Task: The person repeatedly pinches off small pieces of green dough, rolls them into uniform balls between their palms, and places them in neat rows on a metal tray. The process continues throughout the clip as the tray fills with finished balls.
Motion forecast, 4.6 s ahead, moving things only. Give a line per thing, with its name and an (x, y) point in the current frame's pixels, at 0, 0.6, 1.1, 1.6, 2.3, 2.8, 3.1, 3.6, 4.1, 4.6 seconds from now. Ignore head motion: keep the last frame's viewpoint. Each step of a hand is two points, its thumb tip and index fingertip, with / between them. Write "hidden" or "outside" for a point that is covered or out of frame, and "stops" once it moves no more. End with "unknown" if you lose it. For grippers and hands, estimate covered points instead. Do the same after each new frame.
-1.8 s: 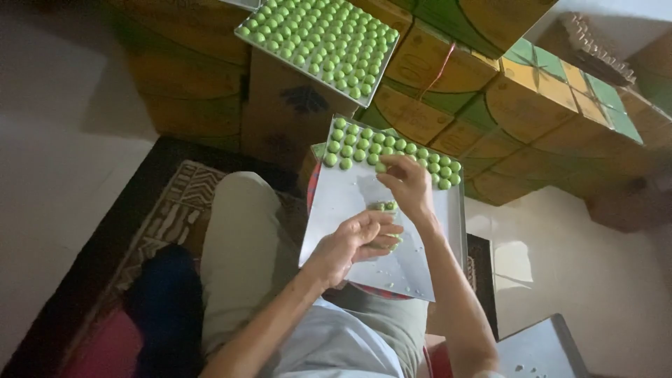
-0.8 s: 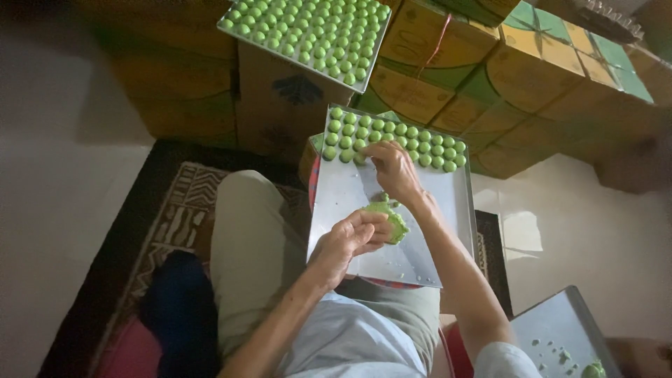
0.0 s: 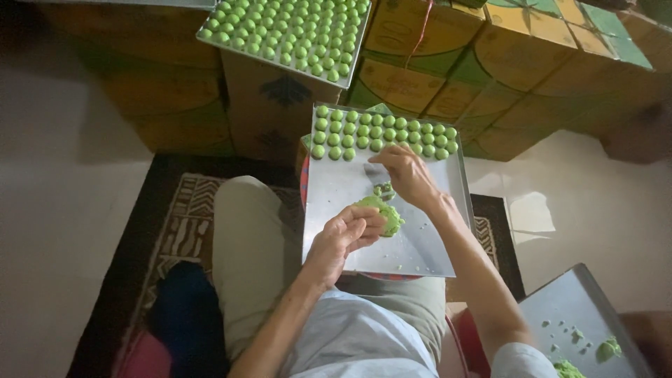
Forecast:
green dough ball: hidden hidden hidden (388, 211) (391, 204) (408, 192) (406, 192) (407, 191) (399, 189) (409, 196)
left hand: (365, 222)/(377, 211) (362, 221)/(373, 210) (359, 216)/(369, 205) (361, 209)/(369, 200) (379, 194)/(388, 188) (408, 199)/(415, 182) (413, 197)/(410, 187) (418, 197)/(414, 186) (393, 186)/(398, 175) (405, 194)/(409, 186)
right hand: (384, 163)/(370, 164) (374, 192)/(371, 183) (390, 193)/(385, 191) (385, 220)/(383, 202) (398, 207)/(391, 200) (406, 201)/(411, 190) (409, 201)/(412, 191) (407, 199)/(411, 187) (415, 197)/(415, 188) (404, 199)/(410, 189)

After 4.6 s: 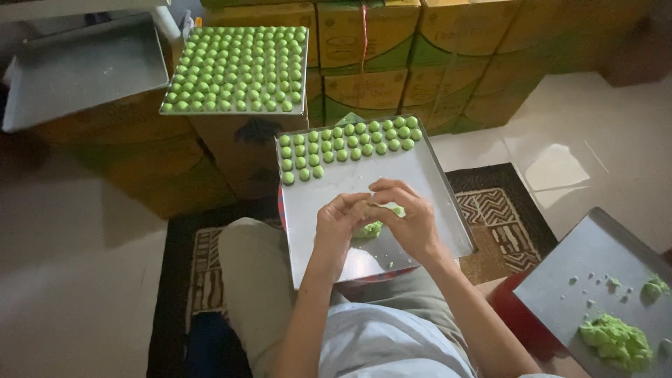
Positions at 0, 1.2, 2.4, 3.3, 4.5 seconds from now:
green dough ball: (371, 205) hidden hidden (350, 216) (346, 200)
left hand: (366, 204)/(370, 195) (361, 199)/(378, 190) (295, 193)/(341, 170) (319, 195)/(355, 174) (343, 199)/(343, 189)
right hand: (366, 210)/(368, 199) (363, 214)/(362, 202) (339, 281)/(318, 240) (349, 225)/(343, 204) (363, 228)/(358, 224)

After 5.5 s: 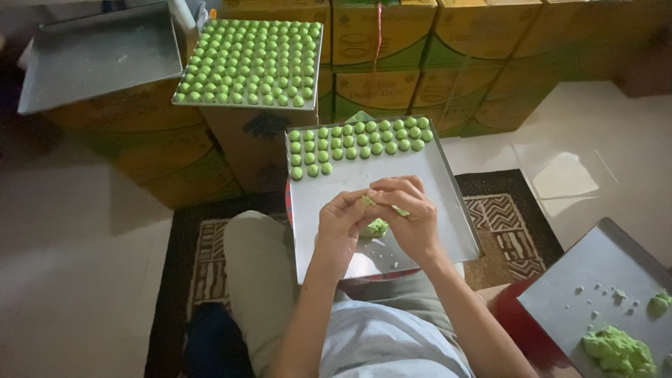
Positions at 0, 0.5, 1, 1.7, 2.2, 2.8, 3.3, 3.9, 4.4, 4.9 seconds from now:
green dough ball: (366, 201) (368, 203) (367, 206) (354, 199) (354, 200) hidden hidden hidden hidden (333, 226)
left hand: (366, 201)/(369, 194) (367, 201)/(376, 193) (363, 198)/(368, 195) (352, 197)/(359, 187) (350, 196)/(359, 183) (329, 189)/(357, 173) (301, 187)/(340, 162) (297, 190)/(343, 163) (297, 189)/(337, 165) (288, 188)/(333, 163)
right hand: (367, 206)/(370, 194) (369, 207)/(368, 196) (358, 216)/(362, 189) (378, 191)/(369, 189) (368, 209)/(365, 182) (352, 228)/(349, 204) (347, 257)/(323, 236) (339, 237)/(325, 206) (339, 268)/(315, 241) (338, 244)/(331, 217)

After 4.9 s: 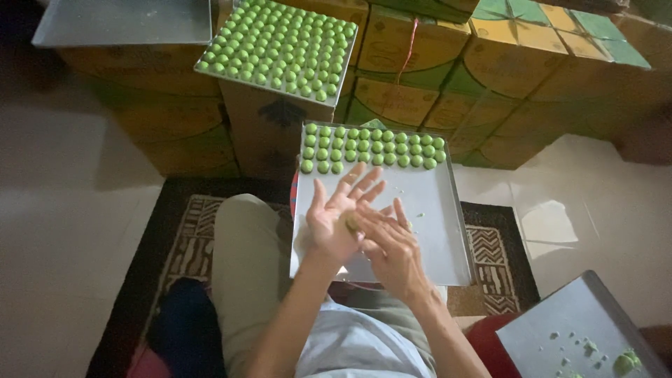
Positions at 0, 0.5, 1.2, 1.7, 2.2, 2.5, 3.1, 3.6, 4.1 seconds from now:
green dough ball: (352, 224) (350, 222) (384, 213) (384, 214) (356, 224) (355, 226) (353, 230) (351, 234) hidden
left hand: (313, 176)/(361, 162) (320, 180)/(366, 165) (380, 198)/(395, 218) (381, 192)/(390, 224) (334, 185)/(371, 175) (319, 185)/(364, 172) (326, 185)/(370, 175) stops
right hand: (356, 242)/(352, 215) (368, 236)/(347, 215) (366, 222)/(378, 201) (365, 226)/(382, 192) (344, 242)/(348, 210) (348, 259)/(340, 216) (345, 266)/(331, 236) (366, 243)/(350, 228) (357, 265)/(341, 238)

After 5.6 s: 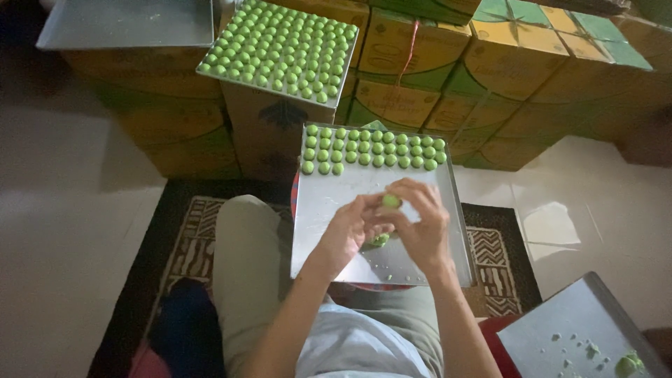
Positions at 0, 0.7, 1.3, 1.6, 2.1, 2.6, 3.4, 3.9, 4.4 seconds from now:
green dough ball: (391, 202) (354, 166) (353, 170) (347, 173) stops
small green dough piece: (403, 229) (403, 229) (403, 229) (403, 229) (400, 227) (388, 215) (376, 225) (360, 211) (363, 211)
left hand: (364, 194)/(392, 198) (292, 180)/(312, 170) (297, 182)/(314, 172) (299, 180)/(315, 172) (334, 188)/(345, 180) (386, 213)/(385, 208) (377, 220)/(379, 211) (361, 205)/(366, 194) (368, 215)/(368, 196)
right hand: (378, 210)/(388, 190) (352, 175)/(351, 160) (362, 172)/(353, 167) (372, 174)/(367, 163) (398, 232)/(394, 223) (383, 226)/(388, 201) (378, 232)/(381, 203) (374, 246)/(368, 234) (385, 233)/(379, 227)

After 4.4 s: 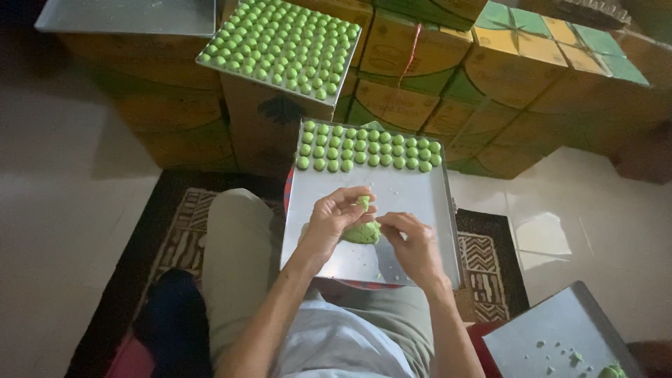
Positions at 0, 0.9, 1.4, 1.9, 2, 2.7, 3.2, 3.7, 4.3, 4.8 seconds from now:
small green dough piece: (363, 202) (373, 212) (377, 215) stops
left hand: (367, 209)/(368, 190) (375, 213)/(379, 201) (375, 215)/(378, 208) (379, 221)/(388, 207) (377, 218)/(385, 214) (380, 215)/(388, 212) (374, 213)/(385, 203) (377, 217)/(384, 206) (383, 215)/(391, 205) (381, 217)/(390, 207)
right hand: (383, 229)/(378, 222) (377, 213)/(375, 205) (381, 222)/(382, 205) (377, 221)/(382, 206) (373, 224)/(375, 208) (375, 222)/(379, 211) (401, 211)/(396, 208) (380, 224)/(382, 206) stops

